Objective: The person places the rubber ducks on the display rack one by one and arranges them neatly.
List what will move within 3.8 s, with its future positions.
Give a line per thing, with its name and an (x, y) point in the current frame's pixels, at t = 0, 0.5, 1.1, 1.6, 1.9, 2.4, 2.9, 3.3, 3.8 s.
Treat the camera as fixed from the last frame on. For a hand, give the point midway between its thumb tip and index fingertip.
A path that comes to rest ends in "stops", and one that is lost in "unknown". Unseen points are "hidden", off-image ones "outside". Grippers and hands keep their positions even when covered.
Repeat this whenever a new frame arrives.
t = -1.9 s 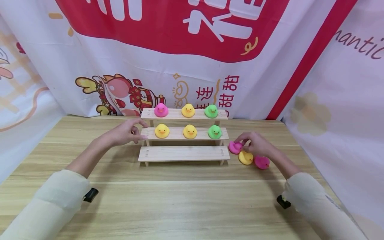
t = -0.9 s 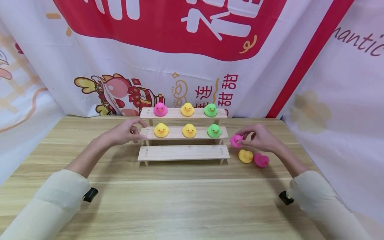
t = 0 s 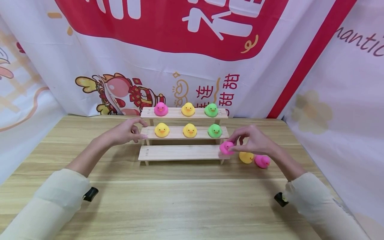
pink rubber duck: (227, 148) (215, 151) (200, 152) (185, 152) (175, 153) (164, 152) stops
right hand: (224, 147) (213, 151) (198, 152) (183, 151) (172, 152) (160, 152) (160, 151) (183, 151) (215, 151)

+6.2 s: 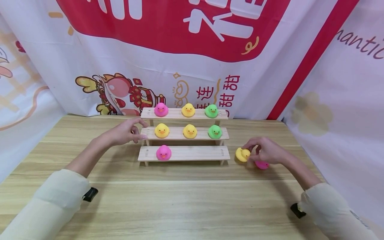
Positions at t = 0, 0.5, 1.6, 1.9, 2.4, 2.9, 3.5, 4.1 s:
yellow rubber duck: (242, 155) (238, 153) (215, 157) (207, 156) (194, 153) stops
right hand: (242, 154) (236, 153) (213, 156) (205, 156) (192, 154) (187, 153) (188, 154) (203, 150)

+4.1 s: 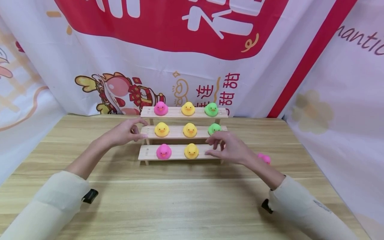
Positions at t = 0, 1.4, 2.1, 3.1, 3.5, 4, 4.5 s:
pink rubber duck: (264, 159) (264, 159) (262, 159) (255, 155) (248, 155) (242, 154) hidden
right hand: (203, 149) (252, 152) (259, 160) (253, 156) (246, 155) (240, 155) unknown

